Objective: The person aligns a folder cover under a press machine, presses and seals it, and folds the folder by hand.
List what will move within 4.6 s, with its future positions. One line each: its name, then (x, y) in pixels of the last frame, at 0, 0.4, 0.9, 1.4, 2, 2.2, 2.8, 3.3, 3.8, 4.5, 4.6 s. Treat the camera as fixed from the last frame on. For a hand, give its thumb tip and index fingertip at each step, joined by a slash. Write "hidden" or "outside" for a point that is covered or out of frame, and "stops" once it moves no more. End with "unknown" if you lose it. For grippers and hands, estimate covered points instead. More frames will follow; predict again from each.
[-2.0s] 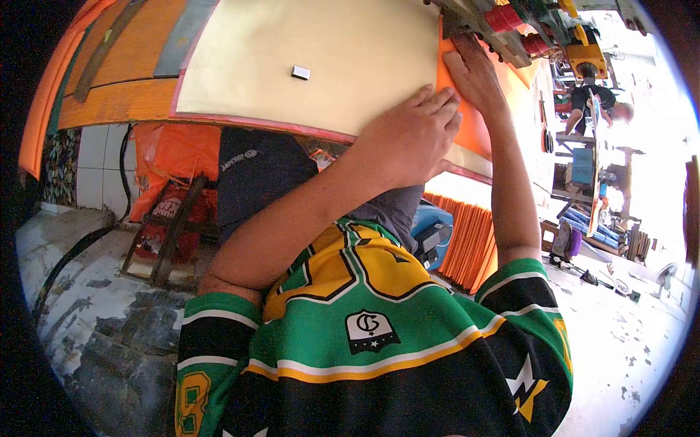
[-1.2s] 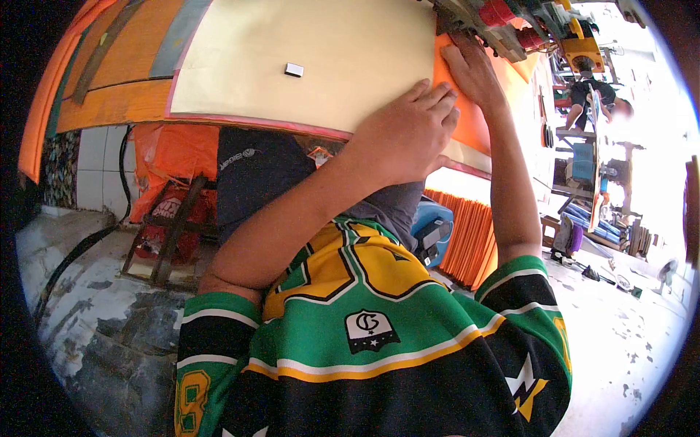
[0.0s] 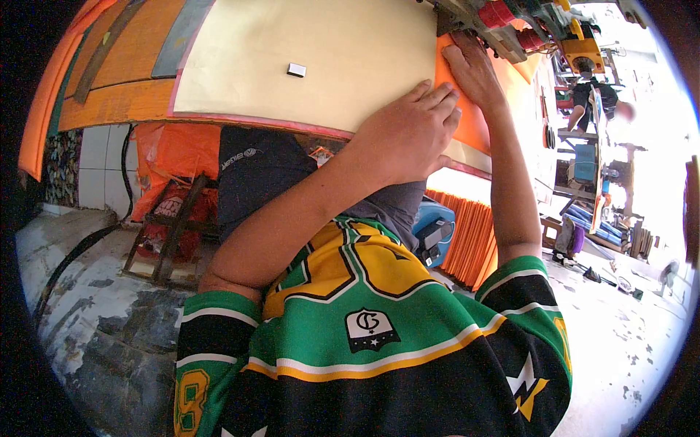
right hand: (448, 47)/(449, 36) (448, 49)/(450, 32) (478, 111)/(472, 95) (483, 129)/(474, 123) stops

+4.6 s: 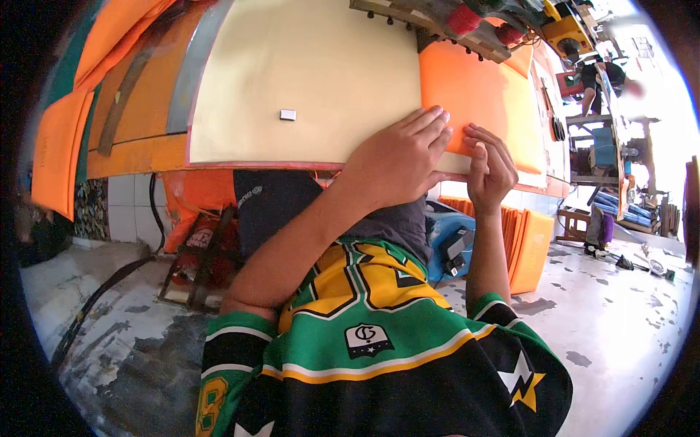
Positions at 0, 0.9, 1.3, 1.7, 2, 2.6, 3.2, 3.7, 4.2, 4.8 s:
orange folder cover: (485, 98) (502, 105) (504, 105) (504, 106) (504, 106) (501, 103) (493, 96) stops
right hand: (478, 141)/(470, 135) (476, 141)/(473, 138) (476, 141)/(474, 140) (475, 141)/(473, 139) (477, 142)/(473, 139) (443, 86)/(439, 53) (429, 65)/(424, 49) (430, 62)/(427, 51) (433, 63)/(428, 45) (431, 63)/(427, 42)

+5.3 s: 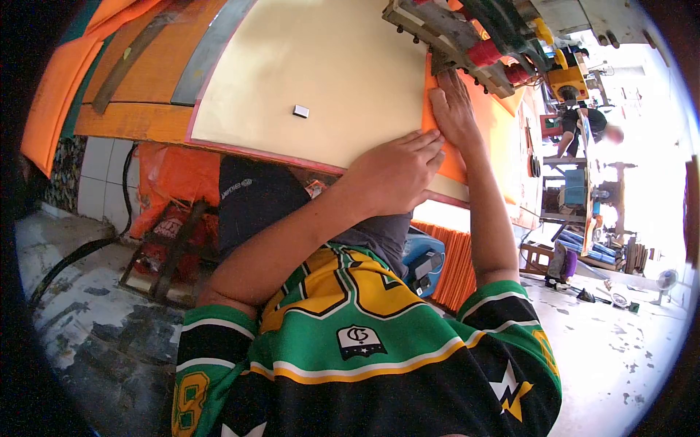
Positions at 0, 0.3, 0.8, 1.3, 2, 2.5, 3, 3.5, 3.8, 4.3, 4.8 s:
right hand: (435, 88)/(436, 64) (437, 88)/(438, 67) (434, 86)/(441, 61) (437, 87)/(439, 68) (435, 91)/(438, 85) (436, 89)/(440, 85) (435, 89)/(436, 80) (452, 141)/(449, 128) (460, 165)/(449, 159) (460, 170)/(448, 164) (462, 171)/(447, 164)

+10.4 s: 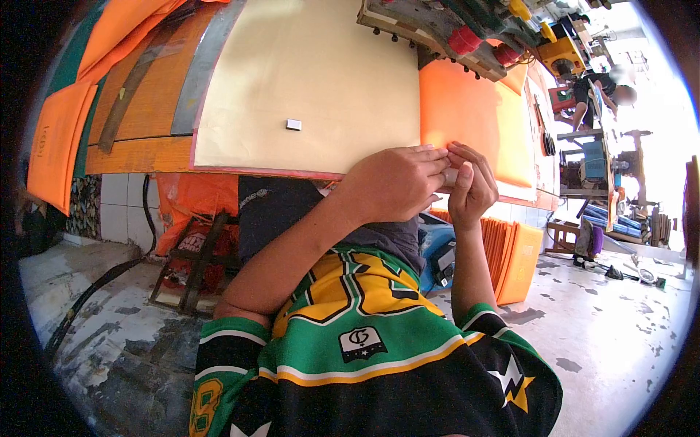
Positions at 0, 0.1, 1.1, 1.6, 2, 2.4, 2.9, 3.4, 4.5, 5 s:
orange folder cover: (482, 115) (482, 115) (486, 117) (484, 117) (483, 111) (481, 114) (483, 119) (493, 124) stops
left hand: (433, 199)/(450, 172) (433, 199)/(450, 172) (436, 200)/(454, 171) (432, 196)/(441, 174) (432, 196)/(439, 173) (431, 199)/(438, 177) (435, 197)/(443, 166) (441, 194)/(445, 151) stops
right hand: (466, 159)/(452, 154) (466, 159)/(452, 155) (464, 159)/(454, 153) (455, 110)/(452, 88) (433, 92)/(439, 61) (432, 83)/(437, 61) (429, 84)/(433, 58) (427, 83)/(434, 55) unknown

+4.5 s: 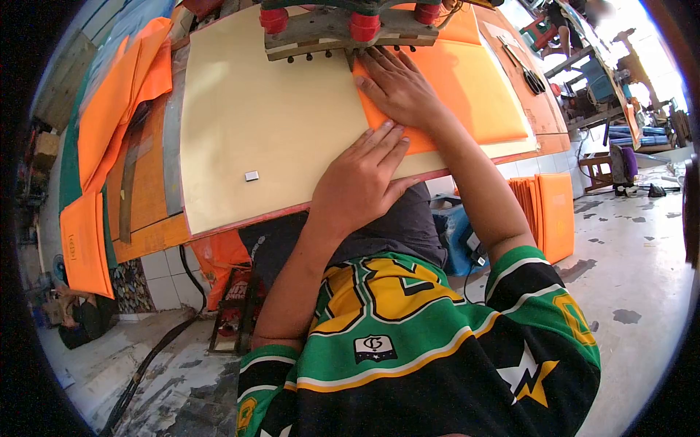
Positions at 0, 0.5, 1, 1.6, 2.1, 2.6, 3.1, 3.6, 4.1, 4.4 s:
orange folder cover: (445, 90) (445, 89) (437, 88) (426, 89) (429, 88) (428, 87) (426, 86) (433, 82) (427, 85) (426, 87)

